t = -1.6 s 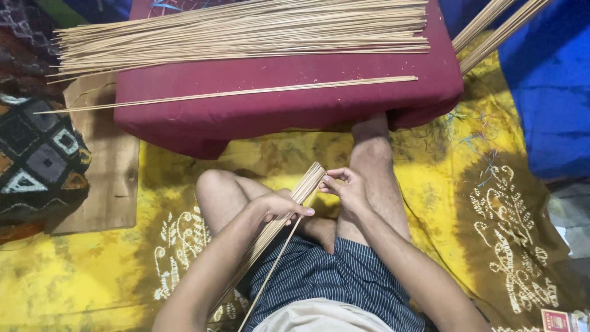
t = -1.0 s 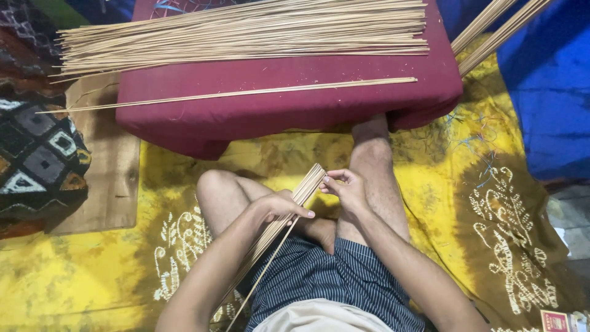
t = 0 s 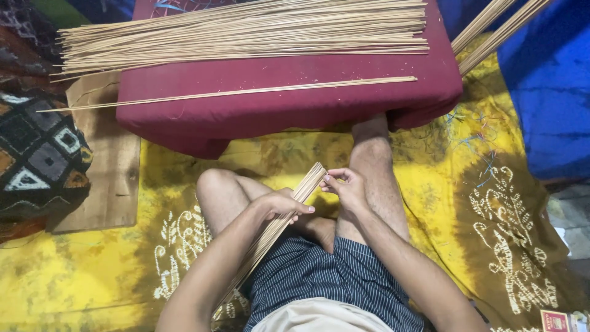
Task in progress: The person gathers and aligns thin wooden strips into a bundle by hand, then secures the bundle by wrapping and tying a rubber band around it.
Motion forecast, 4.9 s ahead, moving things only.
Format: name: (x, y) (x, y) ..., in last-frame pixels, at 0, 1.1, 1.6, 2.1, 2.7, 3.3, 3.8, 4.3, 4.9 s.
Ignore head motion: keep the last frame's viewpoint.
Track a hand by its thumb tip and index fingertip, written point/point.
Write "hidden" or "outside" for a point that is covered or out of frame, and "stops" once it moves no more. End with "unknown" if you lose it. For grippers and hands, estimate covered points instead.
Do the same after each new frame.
bundle of thin wooden strips: (263, 244) (167, 231) (171, 242) (176, 238) (168, 232) (170, 229) (167, 229) (167, 227) (171, 242)
left hand: (311, 211)/(299, 209) (294, 223)/(285, 214) (298, 225)/(290, 214) (303, 224)/(292, 212) (289, 226)/(280, 217) (300, 225)/(290, 214) (290, 227)/(285, 217) (301, 225)/(295, 203) (311, 225)/(293, 203)
right hand: (327, 176)/(331, 172) (359, 146)/(331, 153) (353, 149)/(324, 154) (351, 140)/(320, 150) (364, 144)/(335, 150) (342, 154)/(314, 161) (319, 179)/(312, 173) (326, 221)/(332, 211) (329, 200)/(328, 191)

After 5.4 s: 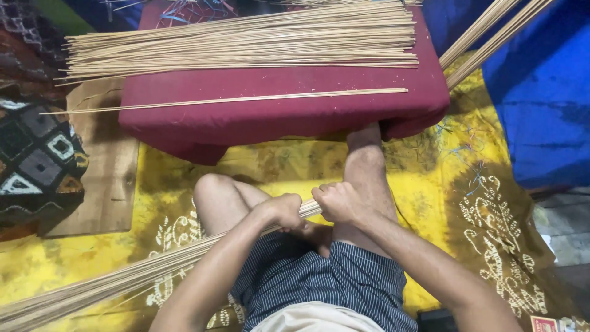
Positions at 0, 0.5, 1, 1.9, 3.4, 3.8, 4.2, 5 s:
bundle of thin wooden strips: (175, 259) (172, 247) (172, 261) (174, 246) (176, 242) (174, 240) (173, 238) (169, 234)
left hand: (301, 229)/(289, 229) (304, 228)/(296, 212) (314, 231)/(295, 213) (300, 220)/(296, 214) (291, 224)/(288, 217) (288, 227)/(286, 224) (292, 227)/(289, 221) (295, 216)/(293, 210)
right hand: (325, 206)/(322, 197) (324, 215)/(325, 205) (323, 202)/(321, 196) (333, 158)/(306, 167) (359, 152)/(327, 155) (338, 165)/(321, 168) (341, 163)/(313, 170) (326, 221)/(326, 215)

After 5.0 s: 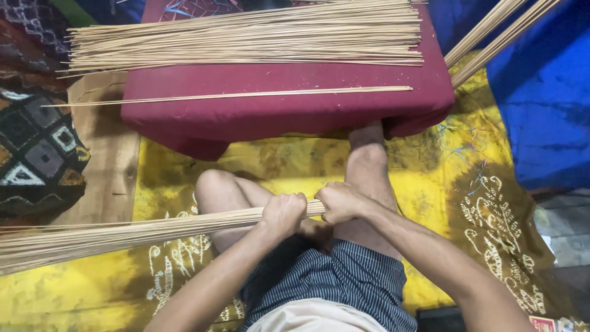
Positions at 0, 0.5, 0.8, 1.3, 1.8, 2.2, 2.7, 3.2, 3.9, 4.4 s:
bundle of thin wooden strips: (171, 229) (174, 243) (173, 244) (172, 244) (175, 242) (176, 251) (178, 245) (191, 255) (195, 252) (189, 254)
left hand: (296, 214)/(295, 207) (303, 230)/(296, 218) (317, 224)/(303, 211) (314, 224)/(296, 202) (303, 216)/(297, 209) (293, 213)/(288, 206) (303, 221)/(300, 214) (278, 213)/(270, 207) (283, 213)/(272, 215) (283, 214)/(272, 217)
right hand: (327, 219)/(327, 213) (327, 206)/(327, 197) (329, 223)/(331, 203) (323, 202)/(324, 194) (324, 206)/(324, 199) (380, 132)/(358, 137) (337, 155)/(308, 166) (344, 116)/(344, 111) (357, 92)/(354, 89) (359, 90)/(358, 88)

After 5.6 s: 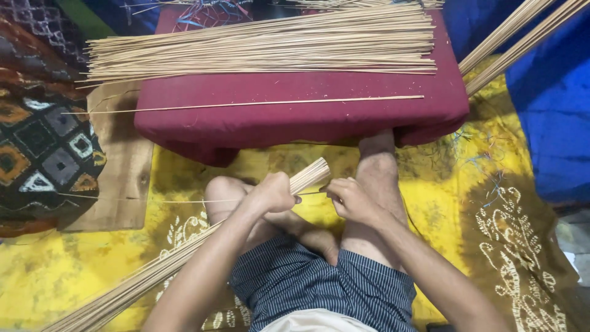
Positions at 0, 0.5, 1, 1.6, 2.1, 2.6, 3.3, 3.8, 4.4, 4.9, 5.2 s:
bundle of thin wooden strips: (189, 252) (188, 258) (165, 262) (269, 239) (270, 242) (268, 247) (269, 248) (183, 257) (181, 261) (179, 234) (179, 241)
single thin wooden strip: (194, 201) (188, 257) (258, 241) (281, 249) (281, 250) (277, 259) hidden hidden hidden hidden hidden
left hand: (297, 203)/(283, 195) (305, 216)/(293, 209) (276, 224)/(269, 224) (311, 215)/(301, 219) (315, 216)/(306, 218) (317, 222)/(304, 220) (315, 217)/(304, 217) (315, 241)/(301, 230) (312, 246)/(298, 238) (306, 235)/(304, 230) (316, 240)/(311, 217)
right hand: (332, 196)/(329, 197) (337, 206)/(329, 207) (333, 204)/(329, 201) (330, 193)/(338, 182) (329, 194)/(336, 183) (329, 194)/(337, 183) (333, 190)/(337, 182) (368, 160)/(329, 162) (365, 166)/(326, 168) (336, 249)/(339, 242) (339, 230)/(338, 221)

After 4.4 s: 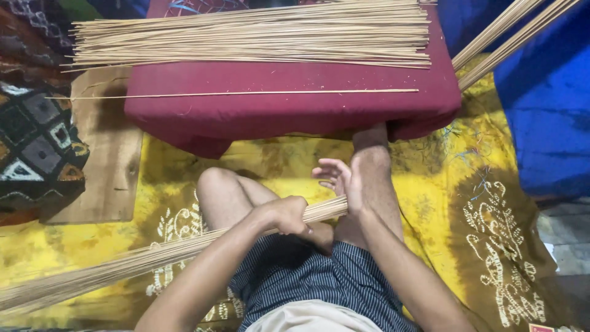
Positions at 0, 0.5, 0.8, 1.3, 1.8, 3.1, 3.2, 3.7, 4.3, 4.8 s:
bundle of thin wooden strips: (175, 251) (173, 224) (173, 231) (175, 244) (177, 248) (197, 256) (197, 257) (184, 259) (165, 268) (243, 243)
single thin wooden strip: (232, 93) (232, 93) (232, 93) (232, 93) (232, 93) (237, 99) (240, 102) (174, 178) (253, 242) (265, 268)
left hand: (307, 237)/(293, 229) (301, 226)/(299, 222) (311, 231)/(306, 208) (305, 223)/(300, 213) (306, 222)/(298, 211) (285, 223)/(273, 214) (285, 224)/(273, 215) (292, 225)/(281, 215) (289, 220)/(279, 225) (294, 231)/(286, 229)
right hand: (360, 158)/(321, 160) (331, 239)/(334, 232) (334, 222)/(333, 213) (333, 206)/(330, 199) (388, 139)/(353, 141) (393, 99)/(391, 95) (394, 100)/(394, 97) (345, 176)/(338, 172) (325, 205)/(321, 204) (324, 202)/(322, 185)

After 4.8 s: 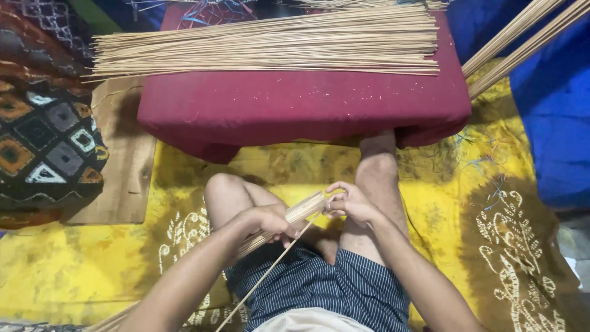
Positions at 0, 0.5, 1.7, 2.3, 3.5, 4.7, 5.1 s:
bundle of thin wooden strips: (247, 246) (259, 235) (256, 242) (177, 253) (204, 237) (203, 237) (192, 240)
single thin wooden strip: (269, 271) (260, 260) hidden hidden hidden hidden hidden
left hand: (297, 236)/(290, 233) (305, 218)/(297, 220) (307, 224)/(295, 224) (308, 237)/(298, 226) (309, 221)/(304, 212) (310, 228)/(307, 220) (327, 232)/(316, 215)
right hand: (328, 207)/(327, 190) (326, 194)/(334, 182) (332, 192)/(335, 185) (352, 164)/(320, 164) (362, 158)/(331, 160) (344, 169)/(322, 172) (343, 236)/(353, 229)

